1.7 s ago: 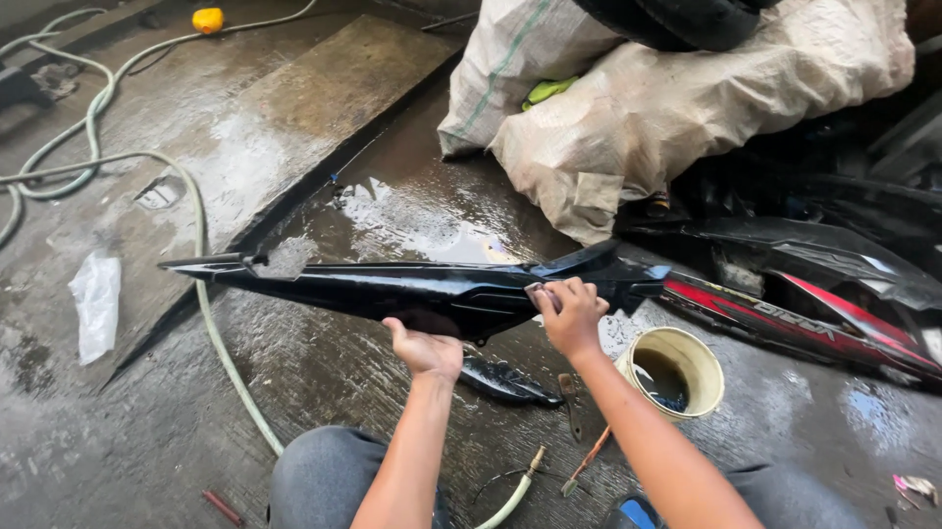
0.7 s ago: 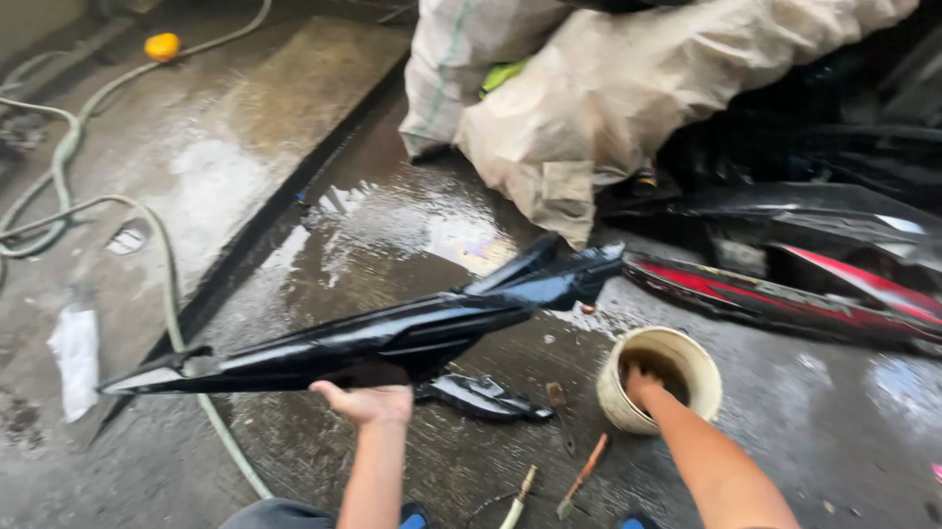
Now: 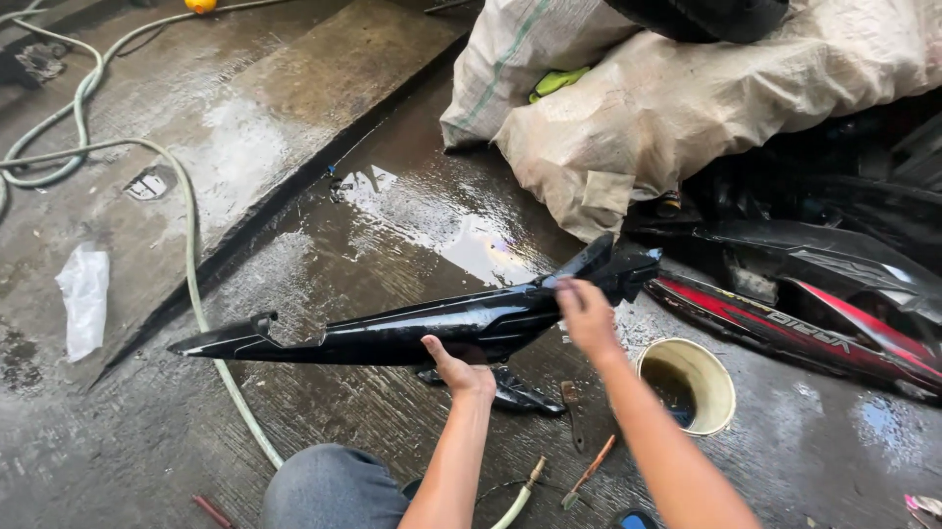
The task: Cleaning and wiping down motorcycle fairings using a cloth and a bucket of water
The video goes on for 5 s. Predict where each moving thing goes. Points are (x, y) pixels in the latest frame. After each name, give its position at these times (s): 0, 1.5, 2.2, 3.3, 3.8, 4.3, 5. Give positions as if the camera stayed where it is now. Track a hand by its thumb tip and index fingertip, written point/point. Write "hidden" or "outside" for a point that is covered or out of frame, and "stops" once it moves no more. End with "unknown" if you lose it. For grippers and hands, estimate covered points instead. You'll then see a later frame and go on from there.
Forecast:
long glossy black fairing: (449, 328) (482, 343) (501, 353) (520, 344) (520, 349) (526, 343) (506, 333)
pinkish-purple cloth: (564, 288) (530, 309) (520, 311) (656, 230) (693, 240) (606, 284) (584, 305)
left hand: (425, 334)/(445, 323) (394, 337)/(390, 359) (508, 335)/(484, 328) (513, 328)/(481, 332) (502, 327)/(476, 339) (500, 323)/(473, 339) (510, 314)/(476, 321)
right hand: (558, 293)/(558, 285) (519, 314)/(542, 332) (513, 312)/(529, 324) (643, 240)/(672, 218) (680, 250)/(711, 226) (597, 305)/(609, 271) (583, 319)/(587, 289)

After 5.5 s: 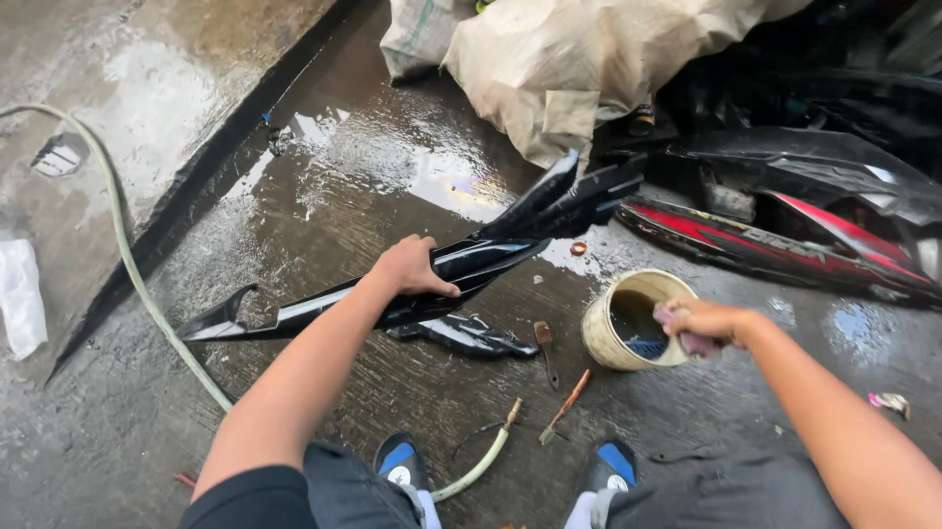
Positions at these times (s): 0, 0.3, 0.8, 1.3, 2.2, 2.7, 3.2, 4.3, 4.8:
long glossy black fairing: (449, 272) (461, 259) (434, 255) (422, 266) stops
small black fairing panel: (464, 335) (464, 335) (464, 335) (464, 335) (464, 335) (464, 334) (485, 318) (482, 223) (492, 233)
pinkish-purple cloth: (686, 329) (671, 323) (665, 329) (659, 333) (672, 314) (682, 301) (587, 280) (472, 298) (473, 288)
left hand: (454, 293)/(431, 254) (458, 288)/(446, 261) (451, 283)/(444, 248) (459, 284)/(436, 264) (439, 343)/(415, 309) (417, 354)/(407, 323) (437, 344)/(432, 348) (441, 264)/(472, 270) (437, 267)/(475, 281)
right hand: (666, 330)/(665, 314) (677, 337)/(663, 319) (649, 348)/(657, 328) (651, 342)/(651, 320) (637, 346)/(631, 324) (685, 300)/(667, 280) (586, 288)/(575, 263) (485, 315)/(466, 298) (487, 304)/(469, 284)

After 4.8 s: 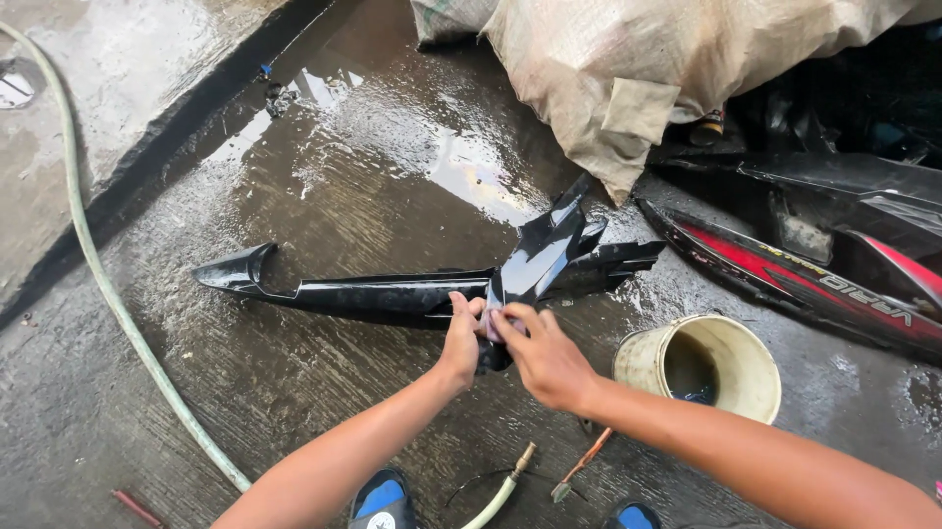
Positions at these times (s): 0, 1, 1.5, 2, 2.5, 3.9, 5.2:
small black fairing panel: (536, 264) (561, 296) (553, 298) (559, 302) (560, 315) (566, 324) (557, 359)
pinkish-purple cloth: (496, 323) (545, 307) (560, 301) (605, 271) (575, 281) (690, 378) (585, 306)
left hand: (451, 289)/(497, 311) (512, 355)/(505, 351) (510, 352)/(502, 348) (510, 354)/(502, 351) (508, 373)/(497, 368) (484, 383)/(509, 332) (499, 397)/(516, 347)
right hand: (512, 346)/(492, 318) (559, 328)/(537, 309) (580, 311)/(552, 297) (613, 285)/(591, 266) (572, 311)/(567, 276) (677, 386)/(677, 366) (589, 314)/(588, 308)

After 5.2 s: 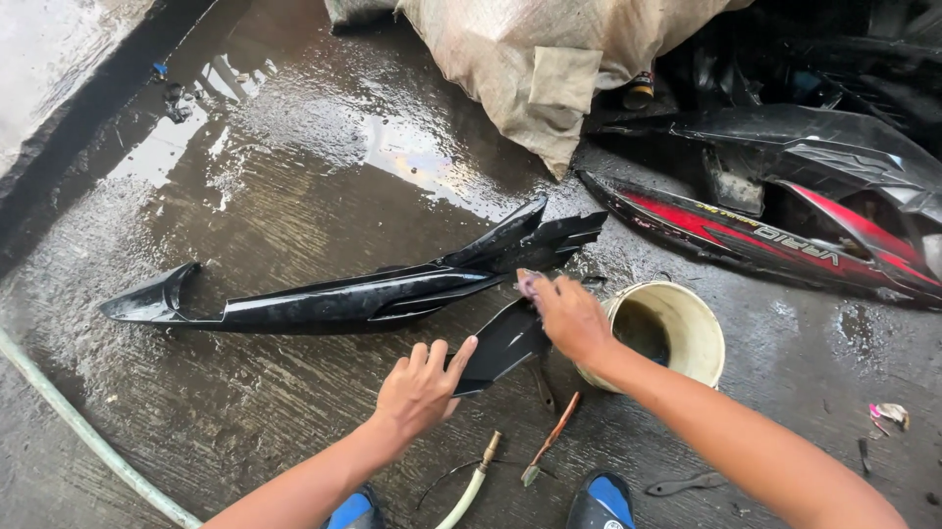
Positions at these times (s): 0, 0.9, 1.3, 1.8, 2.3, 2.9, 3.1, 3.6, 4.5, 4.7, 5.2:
small black fairing panel: (505, 341) (510, 340) (510, 331) (459, 348) (420, 361) (420, 361) (420, 361) (420, 361) (420, 361) (420, 361) (418, 378)
pinkish-purple cloth: (530, 284) (618, 282) (603, 252) (663, 348) (635, 413) stops
pale green hose with brass nozzle: (477, 478) (477, 478) (477, 478) (477, 478) (477, 478) (465, 416) (462, 429) (419, 443) (386, 460) (382, 468) (434, 446)
left hand: (457, 384)/(468, 333) (436, 379)/(437, 376) (426, 347)/(438, 341) (405, 390)/(405, 367) (332, 317)/(318, 293) (417, 363)/(417, 365) (413, 364)/(415, 357) (419, 371)/(419, 373) (367, 375)/(376, 364) (356, 367)/(361, 355) (396, 378)/(370, 348)
right hand: (538, 290)/(537, 283) (634, 279)/(645, 260) (627, 245)/(640, 234) (675, 345)/(668, 333) (571, 313)/(589, 307) (456, 395)/(469, 391) (456, 398)/(468, 393) (439, 422)/(445, 405) (402, 433)/(396, 412) (405, 444)/(398, 420) (447, 422)/(452, 397)

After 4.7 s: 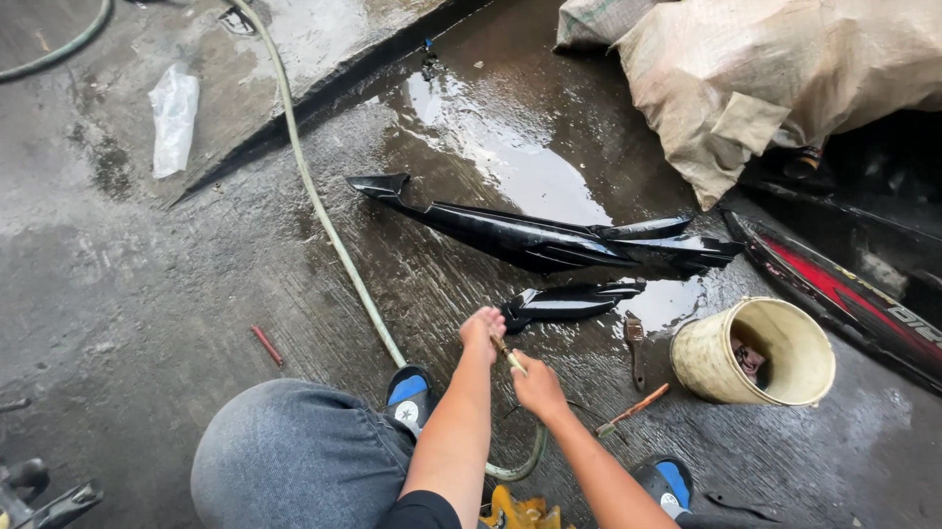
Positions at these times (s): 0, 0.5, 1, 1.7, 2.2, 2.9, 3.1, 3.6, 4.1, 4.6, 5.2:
long glossy black fairing: (533, 240) (533, 240) (533, 240) (533, 240) (533, 240) (533, 240) (533, 240) (547, 249) (545, 260) (539, 278) (553, 257)
small black fairing panel: (567, 303) (566, 305) (583, 308) (595, 323) (603, 334) (623, 320) stops
pale green hose with brass nozzle: (515, 361) (562, 359) (595, 345) (549, 372) (544, 370) (576, 362) (557, 332) (544, 303) (584, 320) (612, 331) (573, 330)
left hand: (482, 312)/(485, 307) (511, 331)/(500, 301) (515, 338)/(509, 314) (511, 324)/(515, 318) (497, 334)/(497, 328) (528, 322)/(532, 314) (518, 284)/(516, 280) (501, 242)/(504, 230) (523, 290)/(538, 235) (518, 295)/(523, 260) (530, 276)/(544, 271)
right hand: (516, 372)/(512, 355) (557, 367)/(562, 354) (584, 351)/(594, 338) (546, 385)/(548, 367) (537, 377)/(537, 362) (567, 374)/(572, 359) (547, 341)/(552, 323) (531, 317)/(537, 297) (567, 335)/(579, 317) (597, 342)/(609, 325) (561, 344)/(562, 323)

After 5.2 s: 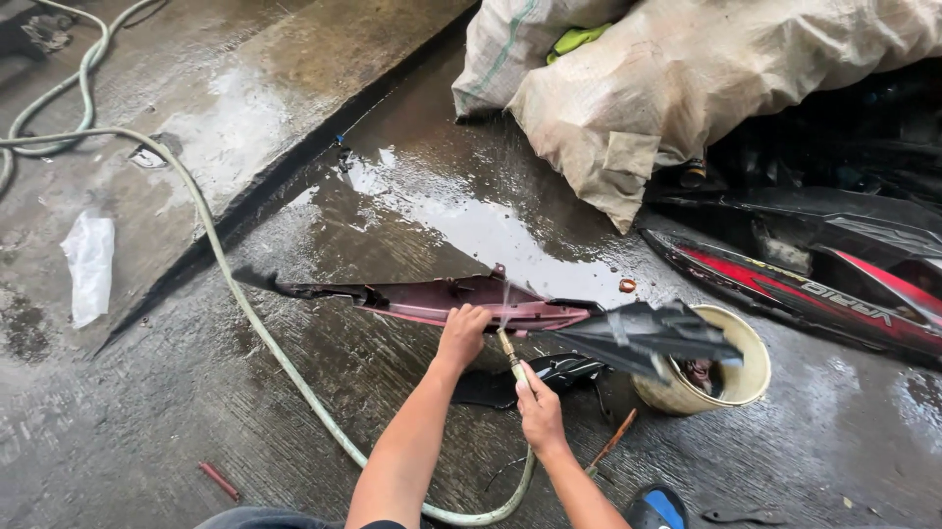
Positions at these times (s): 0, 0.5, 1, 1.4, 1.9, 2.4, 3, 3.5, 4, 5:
long glossy black fairing: (486, 306) (486, 296) (515, 258) (514, 178) (473, 177) (511, 198) (491, 280) (464, 292) (434, 284) (417, 283)
pale green hose with brass nozzle: (520, 372) (510, 371) (503, 377) (486, 385) (482, 403) (516, 378) (518, 373) (504, 371) (546, 370) (507, 368)
left hand: (476, 326)/(487, 318) (476, 322)/(481, 315) (507, 292)/(515, 277) (501, 215)/(493, 165) (459, 173)/(451, 147) (503, 207)/(503, 191) (481, 302)/(493, 291) (479, 329)/(491, 315) (449, 320)/(458, 305) (439, 313)/(447, 304)
right hand: (520, 385)/(517, 364) (512, 385)/(508, 364) (504, 390)/(502, 368) (489, 400)/(486, 374) (486, 417)/(480, 393) (514, 393)/(517, 363) (518, 387)/(520, 360) (508, 380)/(502, 362) (547, 377)/(548, 362) (509, 376)/(503, 359)

